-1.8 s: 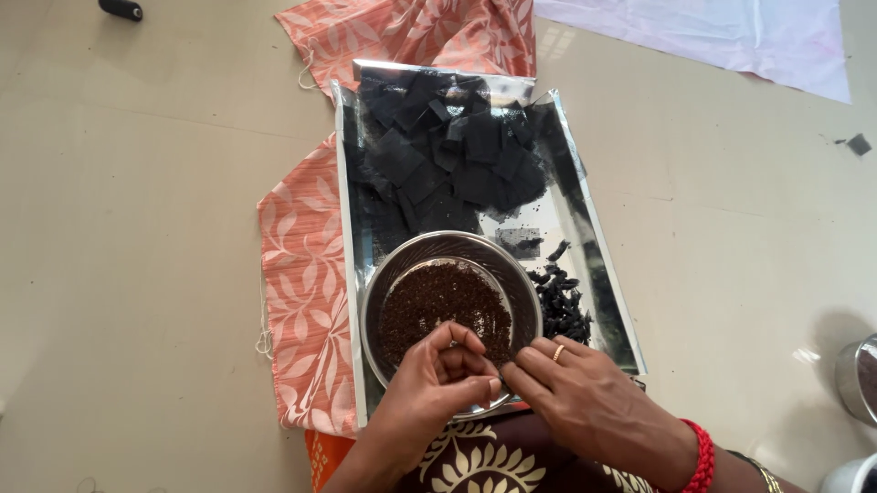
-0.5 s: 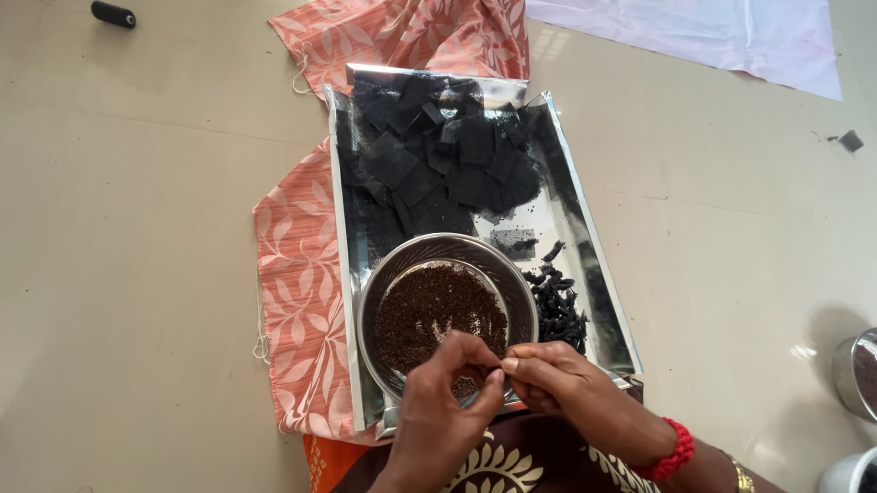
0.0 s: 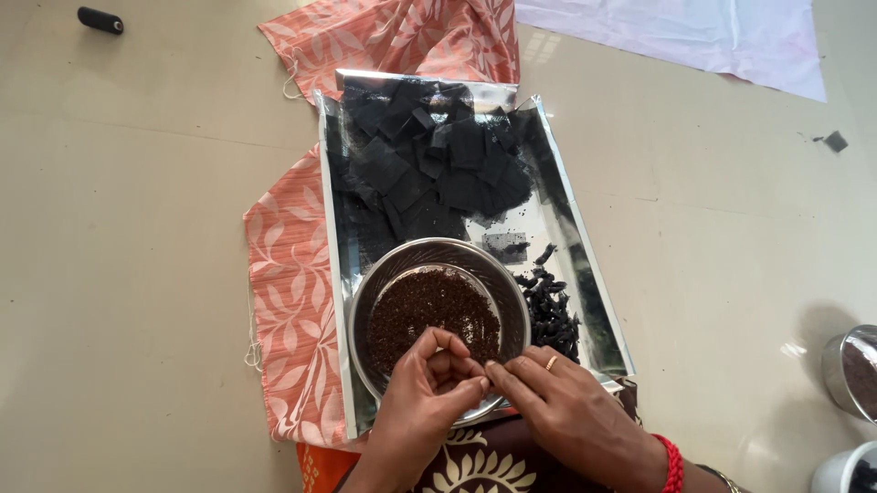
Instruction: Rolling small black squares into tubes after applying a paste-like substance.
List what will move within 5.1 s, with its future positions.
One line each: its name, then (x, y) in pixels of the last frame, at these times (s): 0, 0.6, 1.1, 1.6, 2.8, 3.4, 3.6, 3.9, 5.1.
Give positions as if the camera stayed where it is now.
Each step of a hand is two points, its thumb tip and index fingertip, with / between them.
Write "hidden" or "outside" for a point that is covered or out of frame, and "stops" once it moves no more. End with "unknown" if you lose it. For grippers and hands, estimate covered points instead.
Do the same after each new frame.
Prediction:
rolled black fabric tube: (486, 377) (564, 332) hidden hidden hidden hidden hidden hidden hidden
small black fabric square: hidden hidden hidden (460, 141) (462, 195) (455, 200) (456, 202) (474, 215) (501, 180)
left hand: (485, 380)/(469, 358) (481, 368)/(481, 322) (490, 375)/(491, 364) (491, 376)/(492, 367) (475, 211)/(436, 192) (452, 208)/(451, 208) (456, 214)/(446, 196) (473, 230)/(464, 207) (441, 285)/(444, 267)
right hand: (497, 428)/(485, 362) (557, 342)/(562, 332) (478, 183)/(480, 158) (450, 160)/(471, 130) (520, 193)/(513, 195) (533, 186)/(525, 187) (521, 186)/(520, 167) (501, 210)/(484, 197) (501, 176)/(500, 164)

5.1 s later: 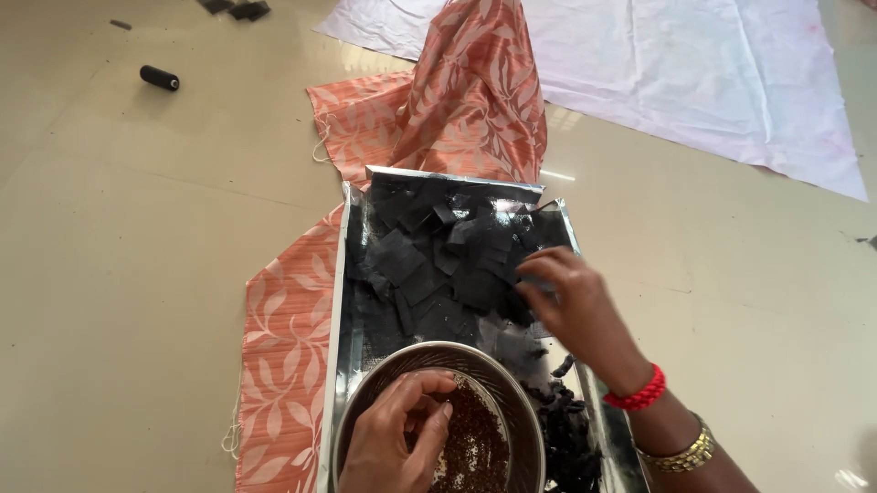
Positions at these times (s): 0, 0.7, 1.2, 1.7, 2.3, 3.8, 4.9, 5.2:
small black fabric square: hidden hidden (497, 284) (537, 311) (552, 328) (462, 407) (462, 423) (437, 403)
left hand: (445, 409)/(451, 386) (457, 422)/(464, 402) (462, 421)/(470, 407) (479, 410)/(483, 405) (480, 319)/(500, 298) (440, 398)/(447, 392) (452, 411)/(460, 402) (417, 404)/(427, 398)
right hand: (522, 287)/(523, 271) (466, 313)/(469, 278) (508, 288)/(499, 276) (564, 312)/(550, 295) (579, 329)/(562, 319) (512, 396)/(498, 383) (480, 416)/(472, 397) (471, 471)/(461, 447)

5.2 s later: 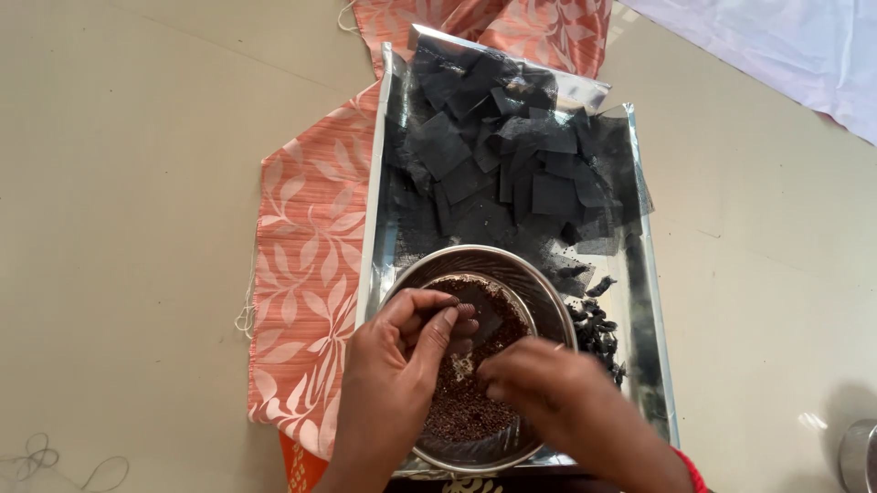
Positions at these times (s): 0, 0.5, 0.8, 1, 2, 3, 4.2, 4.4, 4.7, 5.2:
small black fabric square: (473, 315) (480, 346) (492, 361) (498, 369) (496, 358) (490, 355) (498, 363) (512, 381) (524, 396) (523, 404)
left hand: (452, 313)/(460, 308) (460, 328)/(477, 320) (472, 346)/(490, 328) (493, 353)/(511, 341) (474, 341)/(490, 327) (471, 337)/(486, 322) (475, 343)/(488, 320) (495, 359)/(508, 342) (505, 369)/(516, 360) (506, 379)/(519, 376)
right hand: (498, 386)/(488, 361) (489, 422)/(469, 404) (538, 391)/(524, 371) (527, 375)/(515, 352) (549, 366)/(537, 339) (521, 389)/(517, 384) (547, 365)/(542, 334) (541, 366)/(529, 344) (546, 378)/(530, 362) (545, 397)/(536, 374)

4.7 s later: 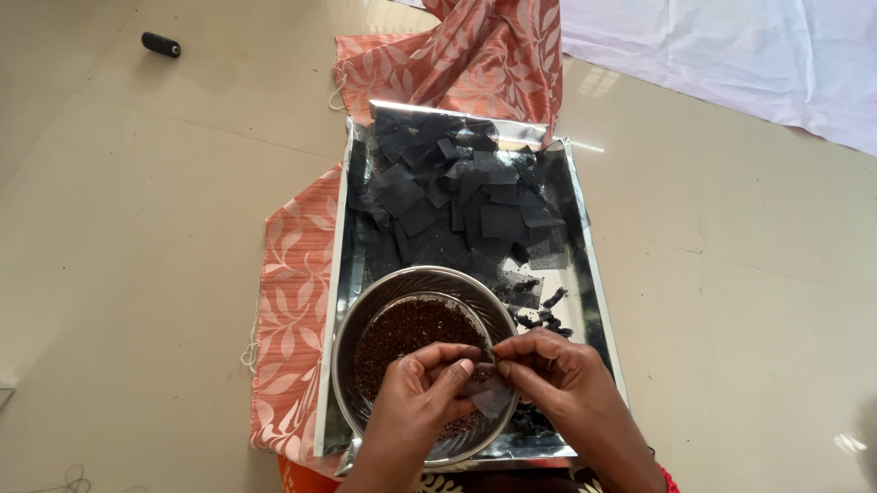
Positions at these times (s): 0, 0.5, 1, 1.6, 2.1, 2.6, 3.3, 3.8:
small black fabric square: (488, 385) (485, 390) (465, 371) (459, 354) (464, 350) (473, 346) (476, 347) (492, 351)
left hand: (469, 362)/(481, 357) (470, 371)/(483, 369) (450, 354)/(456, 352) (445, 339)/(448, 340) (445, 347)/(461, 343) (458, 351)/(459, 336) (470, 356)/(463, 328) (471, 373)/(471, 343)
right hand: (504, 367)/(492, 357) (500, 380)/(494, 363) (479, 394)/(473, 366) (488, 364)/(478, 353) (490, 356)/(485, 342) (499, 354)/(490, 339) (487, 362)/(480, 345) (510, 353)/(503, 344)

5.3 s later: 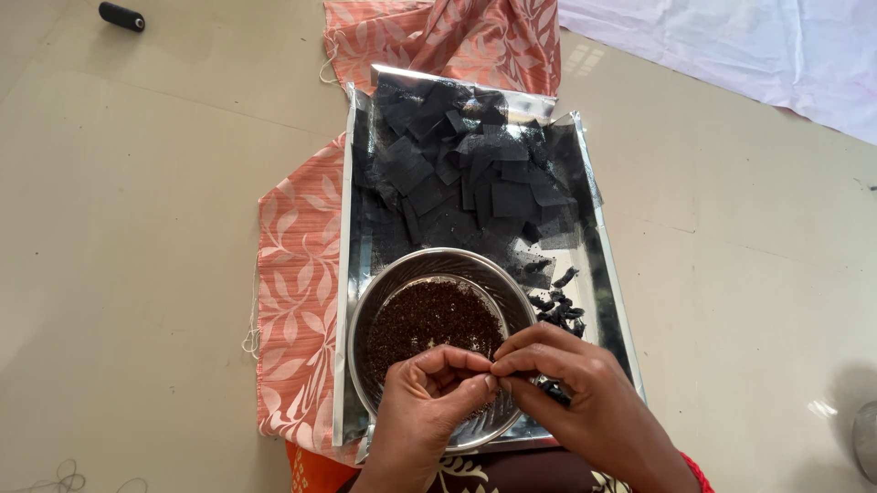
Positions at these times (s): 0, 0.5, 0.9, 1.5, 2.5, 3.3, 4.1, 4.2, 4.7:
small black fabric square: (496, 375) (491, 387) (501, 390) (501, 399) (491, 393) (513, 399) hidden hidden hidden
small black fabric square: hidden hidden hidden hidden hidden hidden (504, 178) (514, 183) (517, 276)
left hand: (491, 379)/(491, 368) (488, 390)/(481, 385) (496, 405)/(481, 403) (491, 401)/(475, 387) (484, 409)/(474, 392) (509, 400)/(498, 402) (480, 359)/(482, 343) (478, 361)/(483, 348) (458, 311)/(450, 278)
right hand: (505, 389)/(498, 373) (499, 452)/(490, 361) (516, 390)/(520, 423) (510, 417)/(514, 392) (498, 400)/(505, 426) (517, 392)/(525, 408) (502, 205)/(502, 187) (514, 194)/(514, 180) (538, 271)/(514, 266)

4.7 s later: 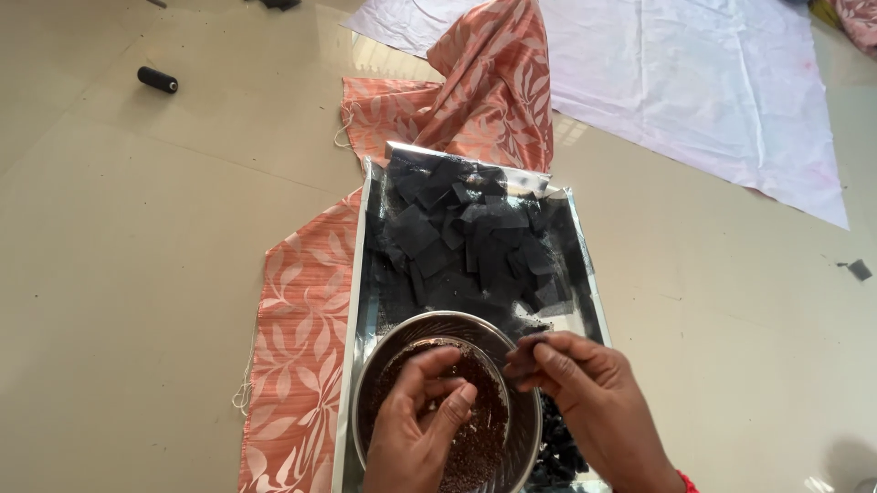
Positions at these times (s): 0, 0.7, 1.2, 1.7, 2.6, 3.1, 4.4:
small black fabric square: (526, 353) (453, 399) (449, 406) (479, 420) (481, 424) (480, 423) (476, 410)
left hand: (468, 387)/(458, 350) (444, 390)/(446, 386) (436, 392)/(436, 386) (477, 411)/(492, 404) (476, 412)/(496, 403) (478, 411)/(496, 401) (461, 401)/(476, 386)
right hand: (547, 350)/(523, 343) (490, 435)/(480, 412) (489, 465)/(476, 455) (501, 419)/(492, 407) (508, 420)/(494, 399) (506, 421)/(492, 399) (501, 449)/(491, 399)

